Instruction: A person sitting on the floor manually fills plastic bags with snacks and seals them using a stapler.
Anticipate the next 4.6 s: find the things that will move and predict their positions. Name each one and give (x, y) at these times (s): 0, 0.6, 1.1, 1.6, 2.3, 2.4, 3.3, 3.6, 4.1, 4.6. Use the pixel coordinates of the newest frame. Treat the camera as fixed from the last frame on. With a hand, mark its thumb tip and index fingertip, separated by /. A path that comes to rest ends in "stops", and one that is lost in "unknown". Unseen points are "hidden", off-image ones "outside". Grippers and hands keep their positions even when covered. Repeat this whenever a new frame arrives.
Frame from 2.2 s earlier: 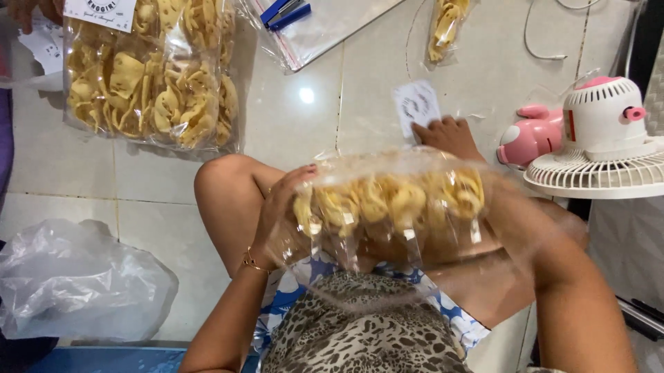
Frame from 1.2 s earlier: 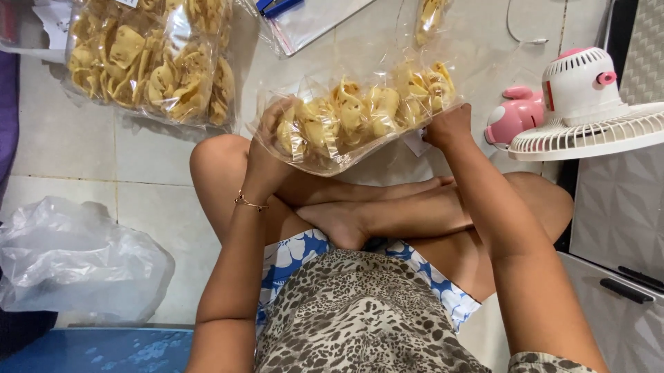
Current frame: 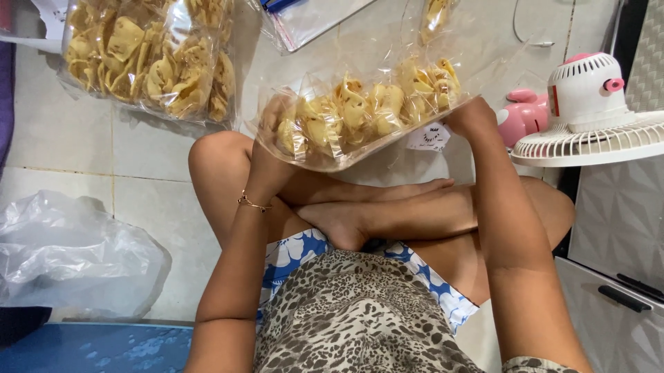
white printed paper label: (428, 137) (573, 24) (395, 127) (402, 132) (387, 140) (402, 139) (387, 157) (387, 139) (410, 148) (412, 154)
left hand: (317, 142)/(288, 96) (306, 166)/(284, 94) (316, 168)/(289, 95) stops
right hand: (439, 114)/(449, 107) (590, 40)/(594, 50) (422, 94)/(426, 92) (421, 117)/(428, 113) (420, 122)/(419, 125) (426, 121)/(422, 124) (433, 129)/(425, 129) (410, 125)/(401, 118) (437, 120)/(422, 122) (443, 122)/(435, 128)

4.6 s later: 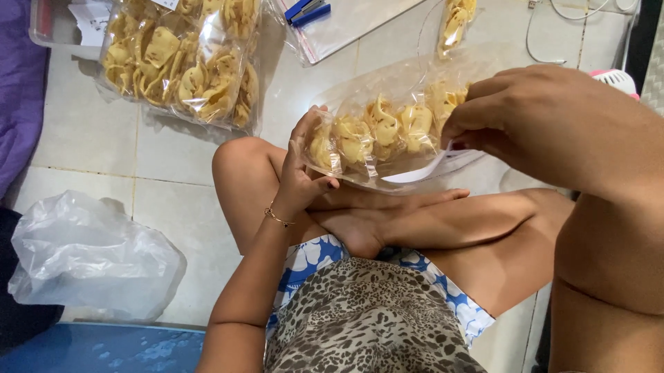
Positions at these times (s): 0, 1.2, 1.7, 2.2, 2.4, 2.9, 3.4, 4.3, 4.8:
large clear bag of yellow snack packets: (392, 130) (384, 125) (379, 119) (383, 122) (392, 119) (392, 115) (386, 145) (391, 120) (362, 116)
white printed paper label: (427, 168) (401, 187) (394, 166) (377, 166) (404, 172) (381, 171) hidden hidden hidden
left hand: (336, 182)/(315, 113) (335, 182)/(314, 112) (333, 181)/(310, 112) (338, 179)/(313, 110) (341, 179)/(316, 109) (344, 182)/(313, 109) (343, 190)/(305, 121) (301, 131)/(302, 128) (266, 125)/(264, 124)
right hand: (458, 138)/(450, 144) (402, 177)/(396, 182) (375, 189)/(359, 167) (400, 170)/(397, 173) (417, 193)/(386, 167) (390, 181)/(390, 165) (449, 158)/(454, 148) (514, 199)/(518, 179) (538, 133)/(528, 106)

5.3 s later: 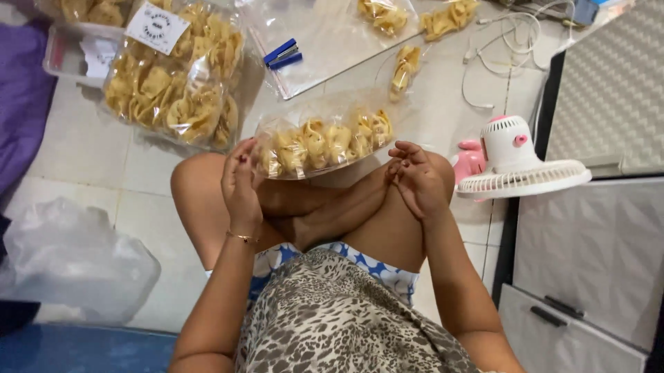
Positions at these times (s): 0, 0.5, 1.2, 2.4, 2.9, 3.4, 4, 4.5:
large clear bag of yellow snack packets: (327, 143) (324, 134) (325, 141) (322, 150) (323, 149) (326, 147) (330, 152) (289, 144)
left hand: (243, 158)/(250, 143) (266, 150)/(263, 141) (244, 155)/(245, 135) (243, 158)/(247, 155) (248, 160)/(248, 158) (252, 163)/(251, 159) (259, 163)/(259, 159) (220, 152)/(223, 151)
right hand: (405, 165)/(402, 144) (412, 147)/(413, 126) (403, 126)/(403, 123) (241, 153)/(238, 147) (240, 165)/(235, 160) (248, 162)/(252, 157) (252, 158)/(260, 160) (301, 130)/(298, 129)

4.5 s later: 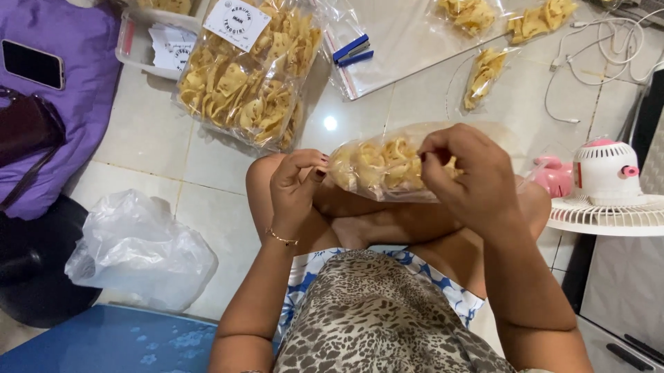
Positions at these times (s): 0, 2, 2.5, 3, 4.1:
large clear bag of yellow snack packets: (405, 168) (406, 164) (404, 150) (402, 154) (402, 165)
left hand: (323, 167)/(325, 165) (306, 166)/(309, 150) (320, 170)/(320, 133) (318, 169)/(322, 141) (323, 170)/(326, 160)

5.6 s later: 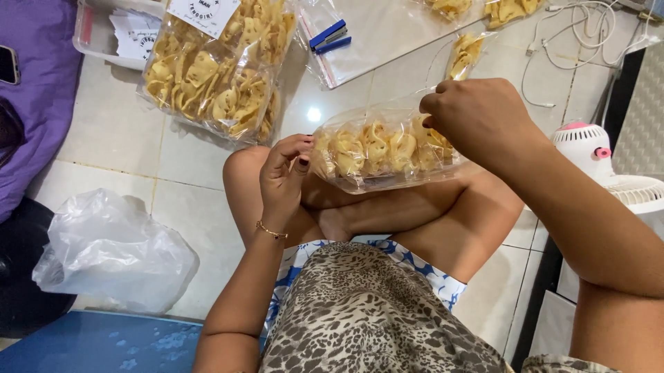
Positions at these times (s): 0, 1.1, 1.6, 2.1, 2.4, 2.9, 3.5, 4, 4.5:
large clear bag of yellow snack packets: (386, 150) (391, 149) (383, 156) (378, 161) (383, 158) (397, 155) (386, 162) (387, 164) (391, 156)
left hand: (306, 157)/(309, 148) (308, 159)/(311, 151) (309, 163)/(312, 155) (310, 164)/(315, 155) (310, 162)/(315, 156) (311, 163)/(313, 156) (311, 164)/(315, 157) (311, 164)/(316, 160) (305, 161)/(309, 155)
right hand: (430, 118)/(441, 122) (480, 279)/(460, 288) (458, 171)/(426, 131) (398, 135)/(384, 118) (421, 129)/(383, 116) (603, 132)/(579, 96) (392, 122)/(408, 115) (419, 93)/(433, 116) (576, 200)/(577, 195)

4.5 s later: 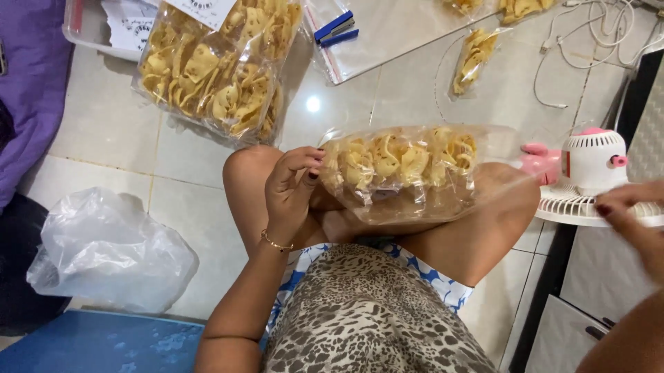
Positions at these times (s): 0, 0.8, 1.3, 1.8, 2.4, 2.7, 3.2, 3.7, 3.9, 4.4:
large clear bag of yellow snack packets: (405, 169) (403, 164) (399, 162) (399, 157) (405, 167) (396, 184) (376, 183) (370, 170) (367, 169) (361, 170)
left hand: (313, 171)/(317, 165) (311, 166)/(313, 157) (312, 175)/(311, 151) (307, 163)/(309, 157) (298, 164)/(305, 162) (291, 158)/(297, 164) (288, 192)/(291, 210) (287, 217)/(292, 233) (286, 218)/(291, 234) (282, 218)/(286, 231)
right hand: (589, 212)/(591, 208) (449, 302)/(448, 309) (523, 186)/(529, 172) (531, 151)/(522, 152) (534, 167)/(528, 170) (523, 175)/(512, 180) (482, 206)/(478, 217) (464, 216)/(459, 220) (459, 216)/(456, 219) (437, 218)/(438, 216)

